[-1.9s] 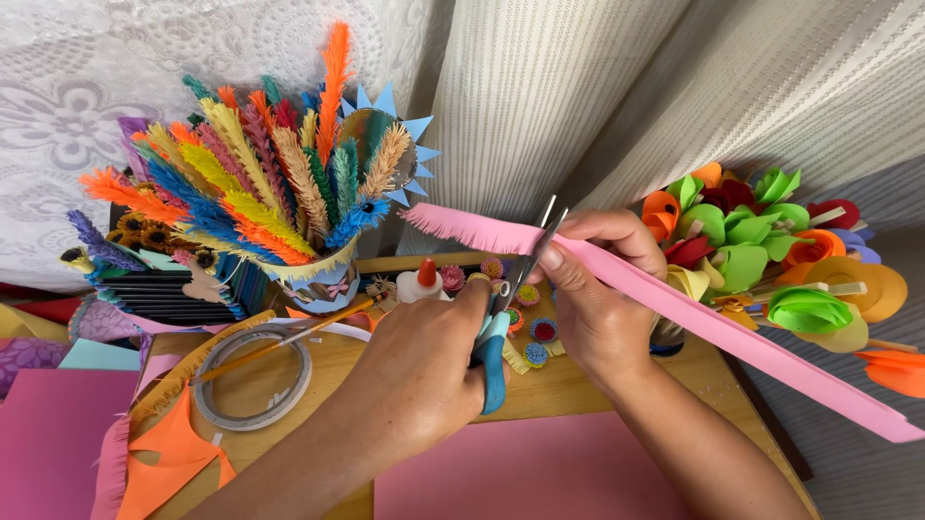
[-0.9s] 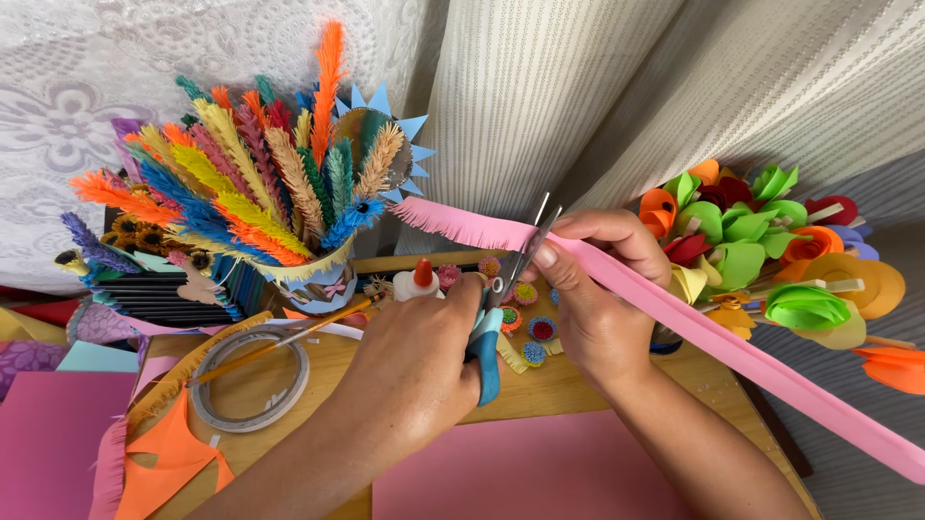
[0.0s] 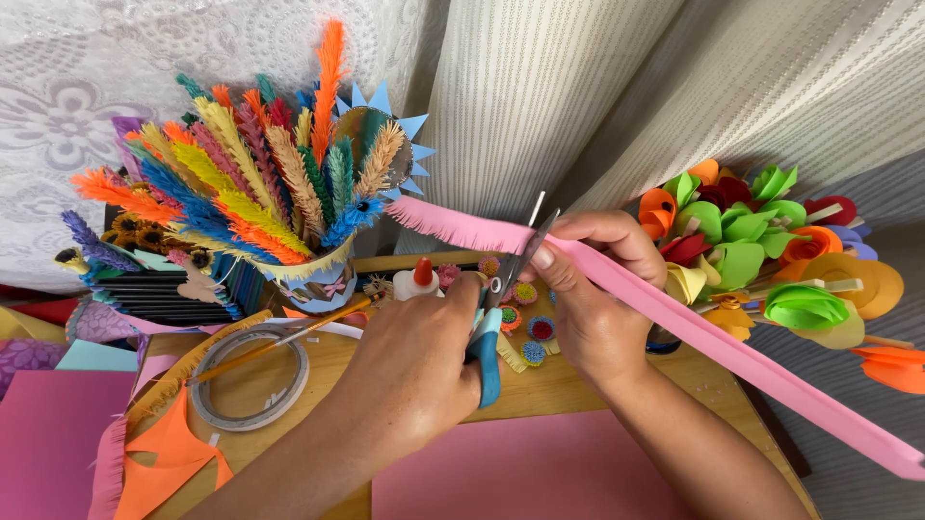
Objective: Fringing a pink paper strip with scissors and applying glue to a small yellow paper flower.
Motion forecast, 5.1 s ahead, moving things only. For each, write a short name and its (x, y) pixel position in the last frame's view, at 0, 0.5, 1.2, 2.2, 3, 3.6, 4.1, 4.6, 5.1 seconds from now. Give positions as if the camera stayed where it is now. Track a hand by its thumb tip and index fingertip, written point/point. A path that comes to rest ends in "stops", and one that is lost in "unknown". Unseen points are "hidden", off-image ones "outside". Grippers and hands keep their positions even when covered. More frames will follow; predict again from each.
left hand: (463, 352)/(463, 323) (466, 361)/(468, 319) (461, 349)/(463, 322) (478, 358)/(470, 320) (470, 360)/(467, 321) (484, 358)/(479, 316) (478, 355)/(476, 322) (463, 352)/(468, 312) (462, 363)/(466, 321)

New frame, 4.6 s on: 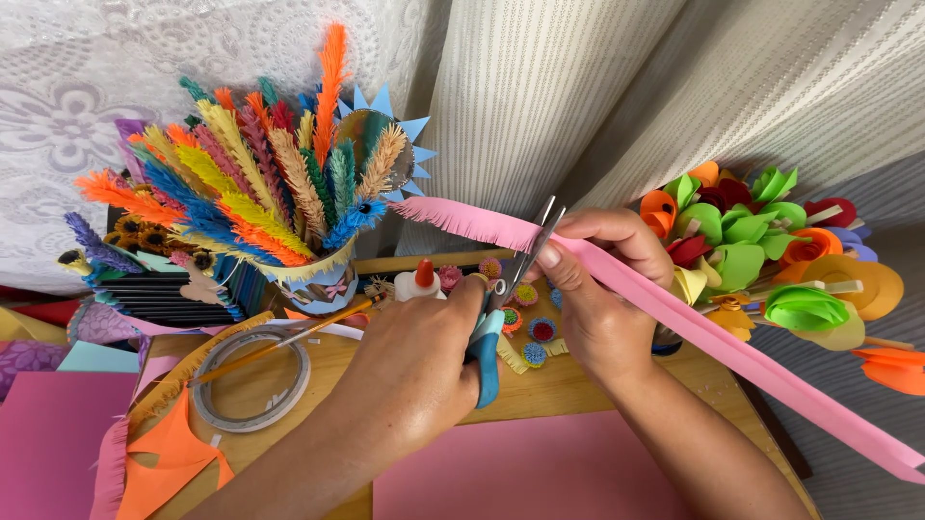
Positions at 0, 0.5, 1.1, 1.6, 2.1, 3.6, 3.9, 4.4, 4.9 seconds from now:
left hand: (464, 353)/(470, 313) (464, 363)/(467, 322) (482, 358)/(479, 318) (470, 356)/(475, 319) (465, 354)/(472, 307) (480, 362)/(472, 324) (464, 352)/(465, 323) (467, 359)/(466, 329) (482, 365)/(473, 322)

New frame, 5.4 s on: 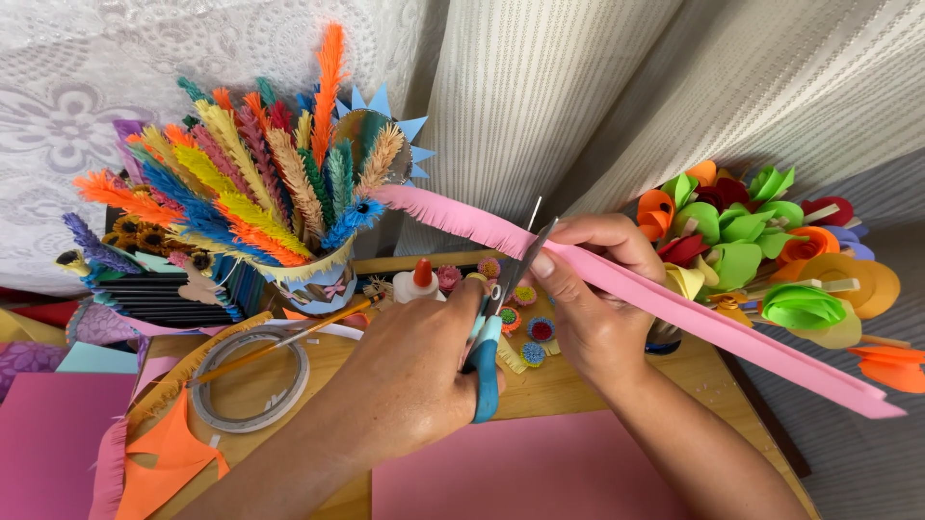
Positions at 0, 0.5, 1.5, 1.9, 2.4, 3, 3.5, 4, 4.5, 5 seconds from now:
left hand: (479, 362)/(476, 321) (482, 362)/(472, 329) (465, 353)/(470, 307) (469, 357)/(483, 304) (463, 354)/(470, 319) (463, 363)/(475, 301) (476, 364)/(482, 297) (476, 370)/(487, 307) (473, 361)/(476, 304) (481, 364)/(471, 313)

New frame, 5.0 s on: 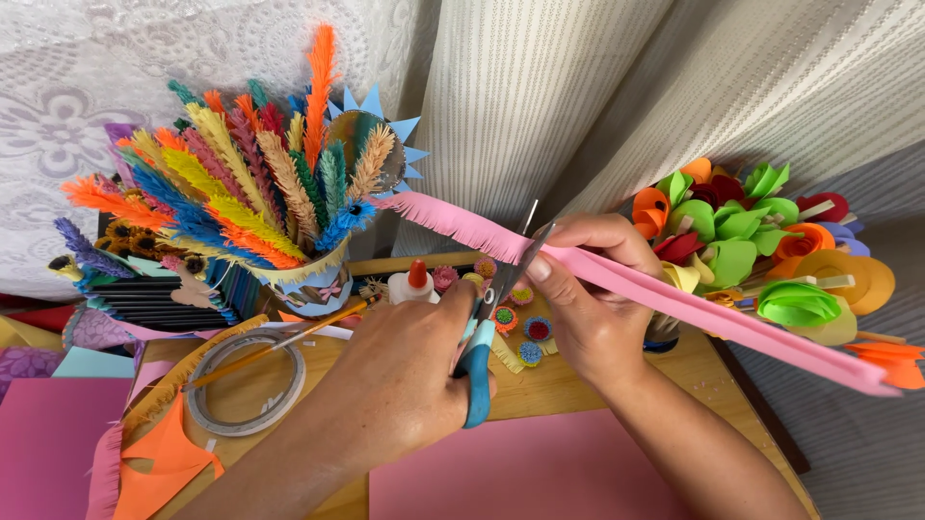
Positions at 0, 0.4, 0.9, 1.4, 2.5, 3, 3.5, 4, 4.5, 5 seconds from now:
left hand: (476, 366)/(466, 314) (454, 359)/(467, 311) (466, 365)/(464, 314) (473, 369)/(463, 328) (456, 364)/(463, 329) stops

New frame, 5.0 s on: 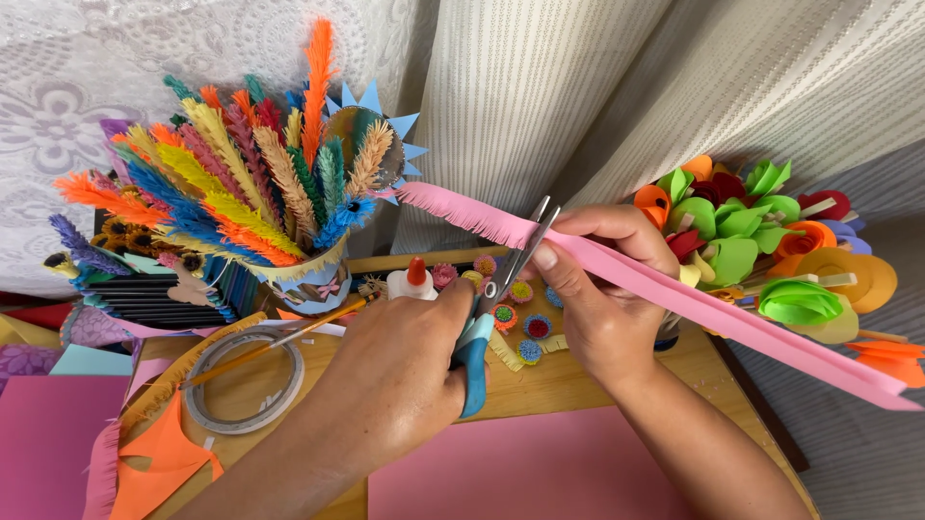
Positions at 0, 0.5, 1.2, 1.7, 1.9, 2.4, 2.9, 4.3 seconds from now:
long folded pink paper strip: (626, 273) (628, 274) (616, 268) (619, 269) (615, 268) (612, 265) (627, 259) (608, 267)
left hand: (451, 359)/(457, 321) (455, 357)/(465, 316) (472, 370)/(470, 332) (466, 363)/(474, 301) (466, 365)/(475, 293) (450, 365)/(461, 301) (431, 367)/(445, 278) (447, 372)/(450, 290)

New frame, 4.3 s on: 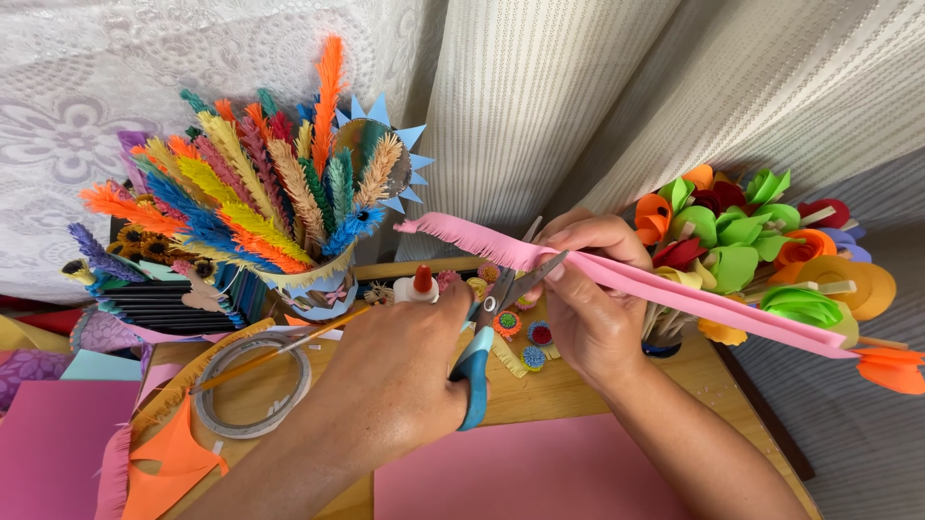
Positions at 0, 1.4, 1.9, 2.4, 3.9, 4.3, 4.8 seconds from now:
teal-handled scissors: (487, 311) (489, 304) (491, 308) (492, 309) (508, 384) stops
long folded pink paper strip: (610, 274) (585, 266) (583, 267) (592, 270) (601, 355) (595, 353) (591, 351)
left hand: (452, 377)/(455, 296) (460, 369)/(461, 336) (466, 376)/(470, 334) (491, 372)/(474, 339) (502, 436)/(497, 397) (501, 441)/(492, 403) (498, 434)/(492, 406)
right hand: (550, 266)/(559, 251) (527, 259)/(544, 246) (534, 268)/(550, 252) (534, 270)/(551, 253) (539, 352)/(551, 339) (537, 352)/(552, 336) (535, 344)/(548, 335)

